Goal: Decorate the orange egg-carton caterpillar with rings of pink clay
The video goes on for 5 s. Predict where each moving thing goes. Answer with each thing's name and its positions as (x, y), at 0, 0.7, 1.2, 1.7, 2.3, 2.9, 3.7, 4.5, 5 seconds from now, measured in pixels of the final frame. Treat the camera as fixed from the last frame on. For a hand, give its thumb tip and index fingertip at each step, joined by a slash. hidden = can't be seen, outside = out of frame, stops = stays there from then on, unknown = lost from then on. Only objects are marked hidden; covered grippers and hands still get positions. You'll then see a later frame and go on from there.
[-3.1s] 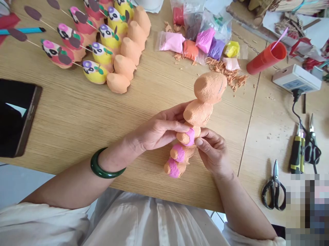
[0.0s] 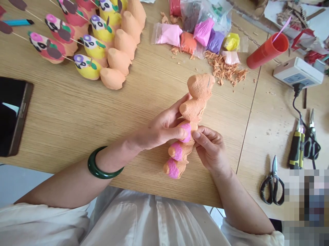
orange egg-carton strip with pink clay rings: (187, 131) (187, 130) (187, 129) (189, 128) (191, 126) stops
right hand: (193, 131)/(191, 140) (193, 131)/(192, 140) (194, 130)/(193, 140) (197, 129)/(195, 138) (201, 126)/(196, 133) (201, 125)/(198, 136) (201, 122)/(198, 129) (201, 121)/(195, 126) (203, 123)/(196, 128)

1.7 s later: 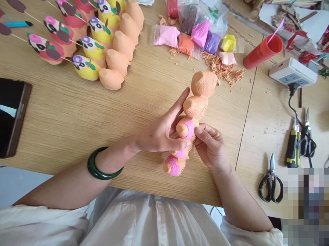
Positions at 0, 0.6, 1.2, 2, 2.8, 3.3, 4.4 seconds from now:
right hand: (195, 127)/(193, 137) (199, 125)/(195, 133) (199, 124)/(196, 135) (199, 121)/(196, 128) (199, 120)/(194, 125) (201, 122)/(194, 127) (200, 123)/(196, 133)

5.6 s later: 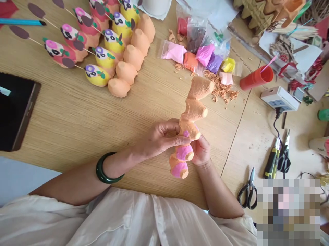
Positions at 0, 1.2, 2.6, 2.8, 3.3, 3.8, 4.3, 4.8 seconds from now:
orange egg-carton strip with pink clay rings: (189, 130) (185, 138) (183, 135) (186, 134) (186, 132) (187, 137) (186, 140) (188, 132)
left hand: (195, 139)/(185, 141) (186, 130)/(173, 142) (188, 125)/(173, 140) (187, 121)/(177, 139) (185, 123)/(174, 138) (186, 133)/(183, 143) (185, 133)/(169, 143) (181, 127)/(180, 134)

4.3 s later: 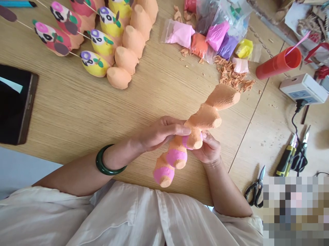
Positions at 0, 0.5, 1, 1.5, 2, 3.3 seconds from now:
orange egg-carton strip with pink clay rings: (192, 137) (195, 127) (197, 128) (195, 127) (191, 126) (186, 128)
left hand: (192, 129)/(174, 140) (187, 122)/(186, 130) (196, 136)/(202, 121) (197, 136)/(203, 125) (194, 132)/(200, 124) (185, 136)/(195, 124)
right hand: (200, 131)/(193, 134) (201, 124)/(197, 128) (202, 121)/(196, 122) (204, 123)/(200, 127) (202, 123)/(194, 124) (197, 125)/(189, 129)

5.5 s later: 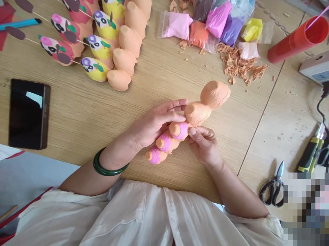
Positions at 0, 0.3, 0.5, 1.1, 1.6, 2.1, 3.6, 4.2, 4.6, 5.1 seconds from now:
orange egg-carton strip with pink clay rings: (180, 130) (188, 126) (202, 122) (208, 129) (198, 129) (196, 129) (200, 128) (200, 123) (198, 120) (193, 127)
right hand: (189, 129)/(185, 138) (200, 121)/(196, 131) (207, 116)/(205, 121) (209, 118)/(202, 124) (203, 119)/(194, 122) (201, 121)/(193, 123) (199, 118)/(194, 123) (200, 117)/(196, 119) (201, 115)/(200, 119) (199, 119)/(195, 121)

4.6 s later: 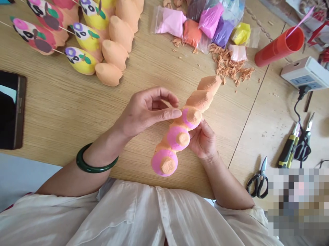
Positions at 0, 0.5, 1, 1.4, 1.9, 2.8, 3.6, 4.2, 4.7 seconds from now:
orange egg-carton strip with pink clay rings: (191, 118) (186, 124) (184, 124) (184, 123) (182, 125) (186, 126) (185, 125) (180, 124) (177, 124)
left hand: (186, 115)/(181, 107) (183, 130)/(196, 114) (184, 130)/(197, 120) (183, 131)/(197, 116) (181, 131)/(195, 120) (181, 132)/(197, 120) (178, 130)/(196, 118) (179, 130)/(190, 119) (179, 127)/(185, 119)
right hand: (194, 113)/(193, 117) (192, 117)/(188, 119) (191, 119)/(187, 123) (190, 117)/(186, 121) (189, 117)/(183, 122) (190, 116)/(188, 120) (190, 116)/(188, 119) (187, 116)/(184, 123) (186, 117)/(181, 124)

